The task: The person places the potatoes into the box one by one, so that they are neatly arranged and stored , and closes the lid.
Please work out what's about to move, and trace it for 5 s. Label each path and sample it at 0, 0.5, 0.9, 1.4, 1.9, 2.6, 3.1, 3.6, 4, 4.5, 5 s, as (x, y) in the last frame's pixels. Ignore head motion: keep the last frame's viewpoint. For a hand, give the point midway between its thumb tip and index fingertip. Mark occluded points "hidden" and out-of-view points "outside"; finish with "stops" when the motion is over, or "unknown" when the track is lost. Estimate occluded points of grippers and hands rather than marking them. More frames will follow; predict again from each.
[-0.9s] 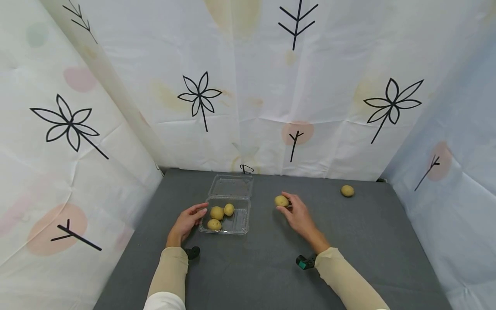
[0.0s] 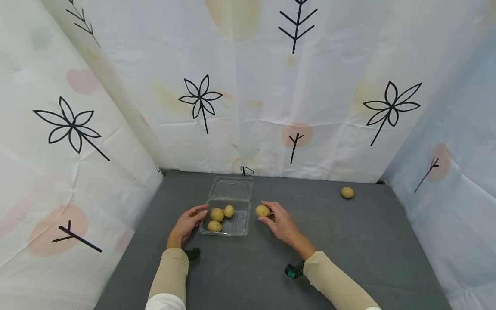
yellow potato: (263, 211) (254, 214) (247, 215) (238, 216) (233, 216) (230, 222) stops
right hand: (259, 212) (250, 215) (244, 218) (234, 217) (230, 217) (226, 224) (226, 225) (226, 226) (226, 226) (229, 216) unknown

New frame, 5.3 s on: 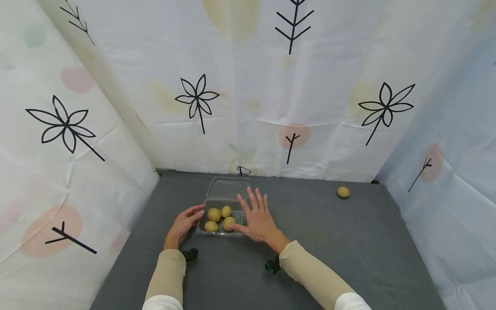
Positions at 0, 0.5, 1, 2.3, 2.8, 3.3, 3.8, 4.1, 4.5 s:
right hand: (234, 212) (240, 210) (249, 209) (270, 209) (280, 208) (288, 204) (295, 203) (300, 202) (308, 198)

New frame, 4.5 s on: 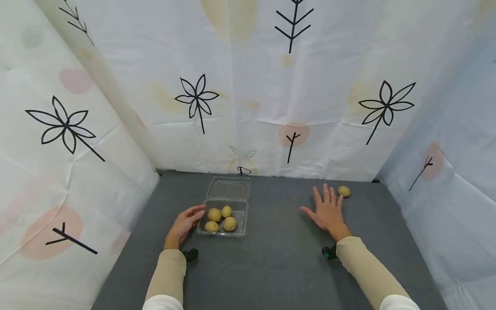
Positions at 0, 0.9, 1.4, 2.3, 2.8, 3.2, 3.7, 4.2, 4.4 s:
right hand: (309, 198) (330, 194) (338, 190) (341, 190) (342, 192) (346, 193) (346, 193) (341, 192) (338, 191)

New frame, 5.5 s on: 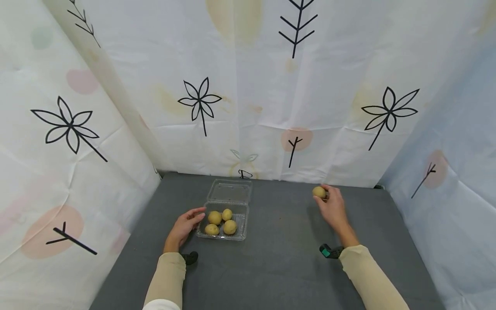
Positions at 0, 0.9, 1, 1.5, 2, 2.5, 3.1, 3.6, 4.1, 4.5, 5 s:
yellow potato: (319, 192) (298, 199) (297, 200) (287, 202) (278, 205) (269, 206) (256, 209) (248, 212) (238, 214) stops
right hand: (318, 192) (296, 199) (295, 199) (284, 202) (275, 205) (266, 206) (254, 210) (246, 212) (235, 215) stops

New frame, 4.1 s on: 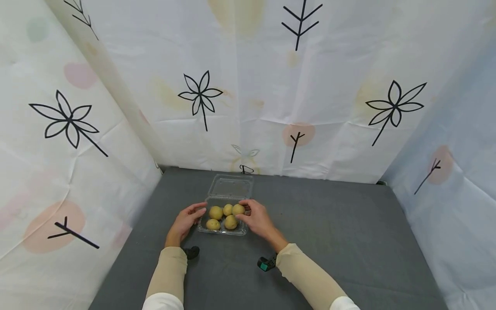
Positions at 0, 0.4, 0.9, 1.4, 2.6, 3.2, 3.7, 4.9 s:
right hand: (236, 211) (236, 209) (234, 211) (235, 210) (248, 198) (247, 197) (245, 196) (242, 192)

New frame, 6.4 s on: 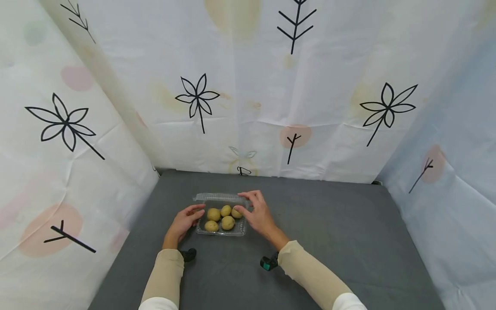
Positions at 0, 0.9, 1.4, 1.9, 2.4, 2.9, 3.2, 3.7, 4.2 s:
left hand: (202, 209) (200, 209) (195, 204) (200, 209) (198, 214) (198, 215) (199, 222) (199, 227) (198, 228)
right hand: (235, 203) (238, 216) (238, 223) (238, 228) (240, 226) (242, 225) (246, 226) (243, 234) (242, 234)

